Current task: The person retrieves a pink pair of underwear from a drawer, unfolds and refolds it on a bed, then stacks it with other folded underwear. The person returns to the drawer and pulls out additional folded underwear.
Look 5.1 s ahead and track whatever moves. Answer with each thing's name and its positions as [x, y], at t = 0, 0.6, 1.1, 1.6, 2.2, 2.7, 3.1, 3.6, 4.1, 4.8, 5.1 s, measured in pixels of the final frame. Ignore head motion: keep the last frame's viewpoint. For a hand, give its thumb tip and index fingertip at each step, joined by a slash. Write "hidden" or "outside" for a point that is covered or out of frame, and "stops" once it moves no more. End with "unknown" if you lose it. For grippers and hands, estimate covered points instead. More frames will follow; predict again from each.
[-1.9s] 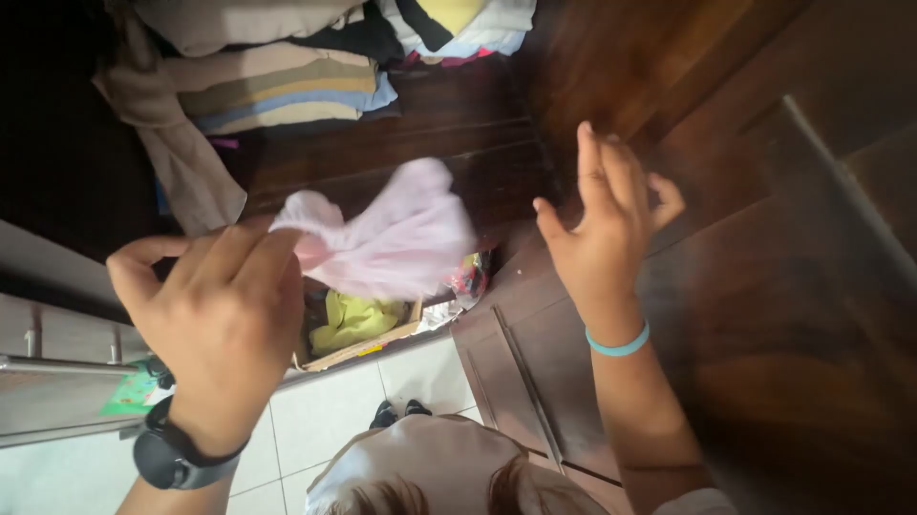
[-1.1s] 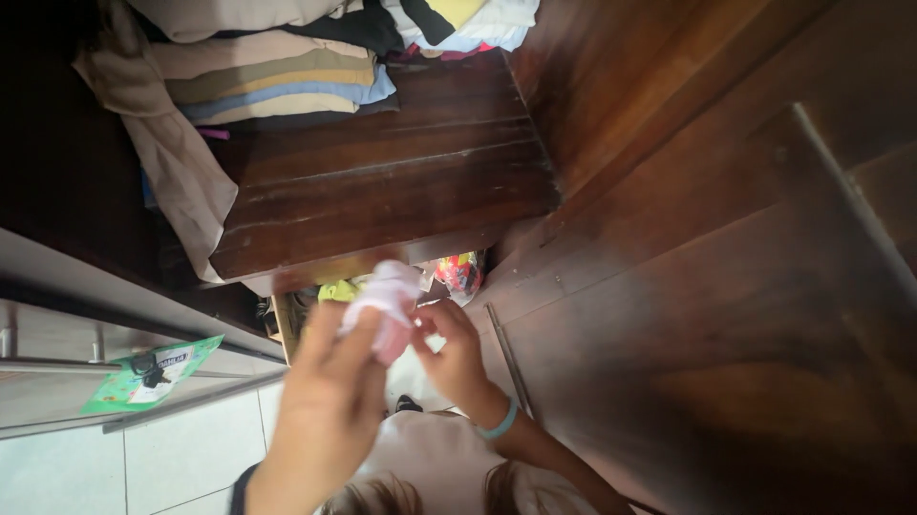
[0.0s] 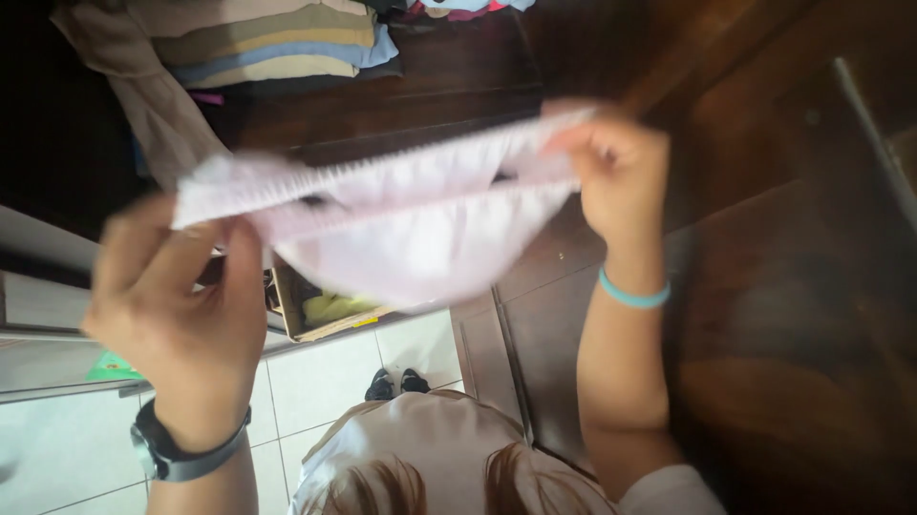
pink underwear: [401, 217] [384, 187] [365, 197] [361, 198] [387, 201] [409, 211] [379, 278] [401, 319] [396, 334] [356, 307] [243, 443]
left hand: [222, 208]/[230, 210] [296, 268]/[293, 268] [256, 304]/[247, 295] [294, 292]/[278, 291] [311, 309]/[296, 306] [345, 313]/[348, 307] [191, 278]/[238, 258] [321, 378]/[286, 367] [324, 393]/[299, 369] [236, 382]/[257, 374] outside
right hand: [576, 150]/[549, 155] [489, 219]/[477, 225] [359, 163]/[364, 131] [338, 192]/[329, 175] [411, 158]/[401, 156] [487, 248]/[484, 234] [553, 203]/[533, 204] [485, 307]/[548, 296] [499, 358]/[509, 351] [469, 260]/[479, 241] [341, 337]/[346, 325]

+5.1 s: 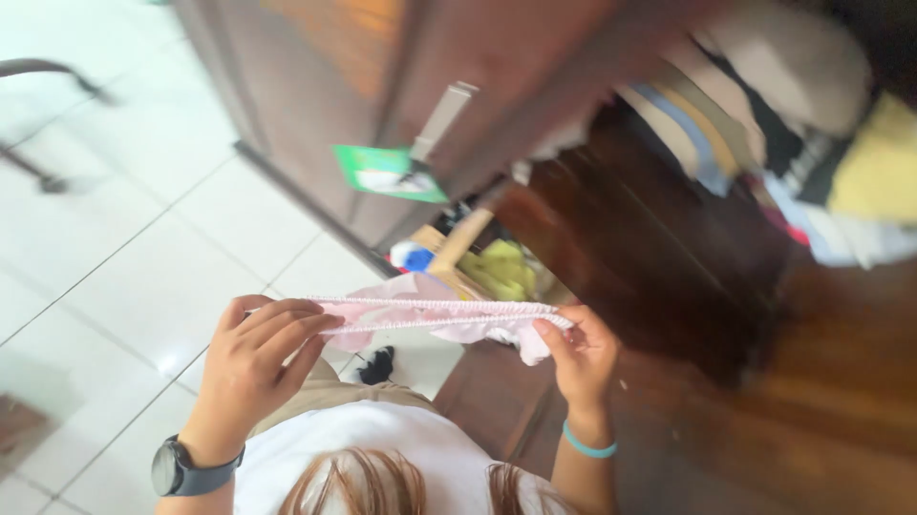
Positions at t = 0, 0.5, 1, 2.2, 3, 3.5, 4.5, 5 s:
pink underwear: [437, 315] outside outside hidden outside outside outside hidden
left hand: [319, 327]/[336, 325] outside outside unknown
right hand: [539, 322]/[549, 318] [104, 244]/[103, 221] outside unknown

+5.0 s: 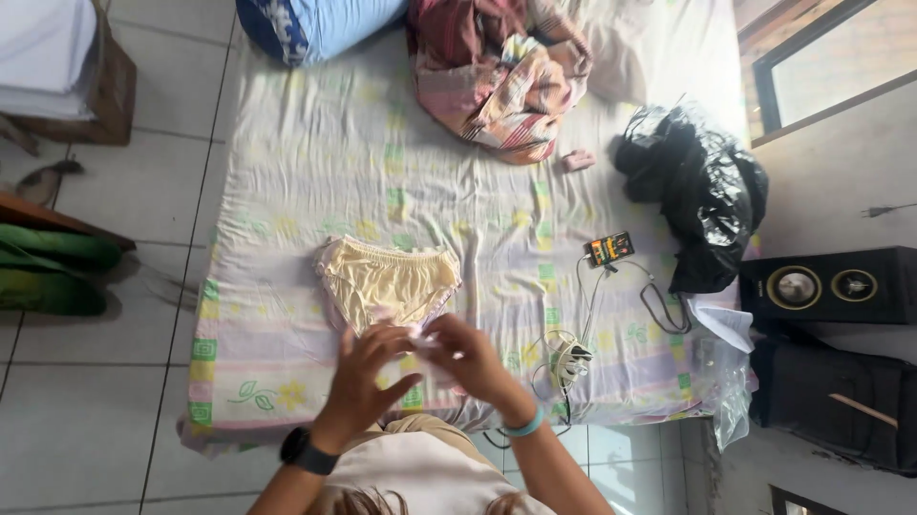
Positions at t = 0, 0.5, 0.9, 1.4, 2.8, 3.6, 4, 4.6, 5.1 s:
pink underwear: [417, 339] [460, 406] [462, 392] [418, 416] [448, 356] [444, 436] [417, 391] [430, 392] [368, 370]
left hand: [421, 379]/[415, 346] [412, 427]/[394, 420] [408, 434]/[402, 396] [352, 392]/[347, 386] [363, 373]/[340, 305] [361, 422]/[297, 466] [314, 453]/[282, 405] [334, 397]/[341, 391] [317, 362]/[421, 323]
right hand: [423, 351]/[426, 339] [544, 362]/[553, 353] [525, 375]/[525, 350] [483, 429]/[480, 395] [554, 338]/[550, 354] [565, 418]/[571, 425] [518, 464]/[512, 443] [560, 363]/[569, 372] [493, 357]/[490, 337]

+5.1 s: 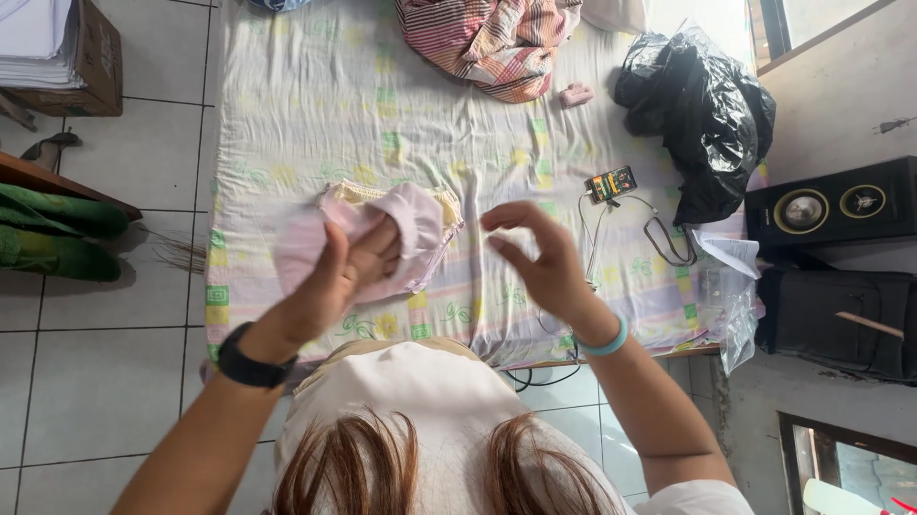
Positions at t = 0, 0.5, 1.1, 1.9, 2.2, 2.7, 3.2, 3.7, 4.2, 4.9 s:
pink underwear: [365, 243] [431, 259] [431, 292] [449, 288] [437, 300] [510, 299] [426, 241] [400, 272] [400, 269] [419, 258]
left hand: [314, 223]/[415, 207] [396, 289]/[447, 247] [331, 299]/[327, 281] [369, 298]/[362, 278] [388, 295]/[350, 271] [292, 318]/[374, 311] [361, 300]/[316, 285] [372, 323]/[296, 324] [429, 319]/[426, 242] [403, 283]/[401, 256]
right hand: [489, 239]/[484, 219] [445, 255]/[434, 252] [534, 291]/[518, 281] [580, 273]/[553, 251] [567, 302]/[552, 303] [779, 253]/[724, 261] [509, 270]/[516, 250] [495, 321]/[496, 314] [455, 273]/[463, 254] [527, 270]/[520, 260]

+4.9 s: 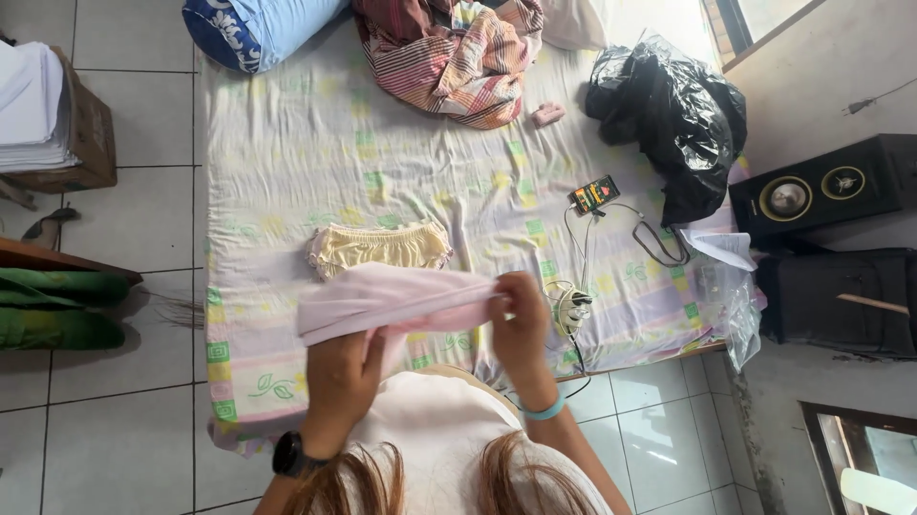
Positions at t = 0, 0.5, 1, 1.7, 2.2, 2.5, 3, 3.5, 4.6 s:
pink underwear: [397, 303] [402, 322] [442, 341] [463, 323] [433, 299] [433, 318] [409, 291] [401, 336] [438, 345]
left hand: [383, 331]/[379, 304] [338, 322]/[328, 334] [358, 361]/[361, 350] [352, 346]/[343, 333] [349, 297]/[342, 289] [356, 334]/[343, 320] [343, 283]/[331, 277] [381, 326]/[398, 323] [428, 350]/[418, 334]
right hand: [505, 302]/[496, 293] [500, 312]/[468, 320] [556, 322]/[531, 329] [564, 304]/[566, 301] [504, 309]/[521, 302] [514, 313]/[520, 299] [473, 287]/[490, 262] [416, 335]/[411, 327] [447, 322]/[446, 309]

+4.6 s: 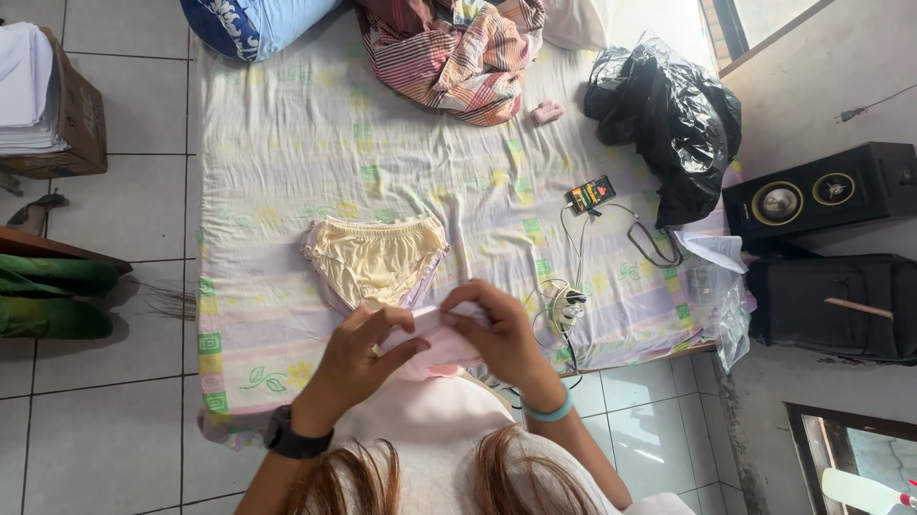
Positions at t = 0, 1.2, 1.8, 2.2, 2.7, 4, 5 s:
pink underwear: [434, 340] [408, 319] [413, 318] [383, 284] [400, 321] [463, 312] [387, 336]
left hand: [423, 345]/[413, 329] [312, 330]/[313, 314] [346, 359]/[347, 320] [276, 337]/[272, 339] [297, 333]/[295, 325] [353, 355]/[332, 352] [284, 351]/[297, 335]
right hand: [443, 317]/[443, 305] [513, 339]/[472, 307] [499, 329]/[494, 274] [531, 301]/[523, 293] [512, 306]/[500, 311] [583, 259]/[593, 248] [472, 320]/[475, 322]

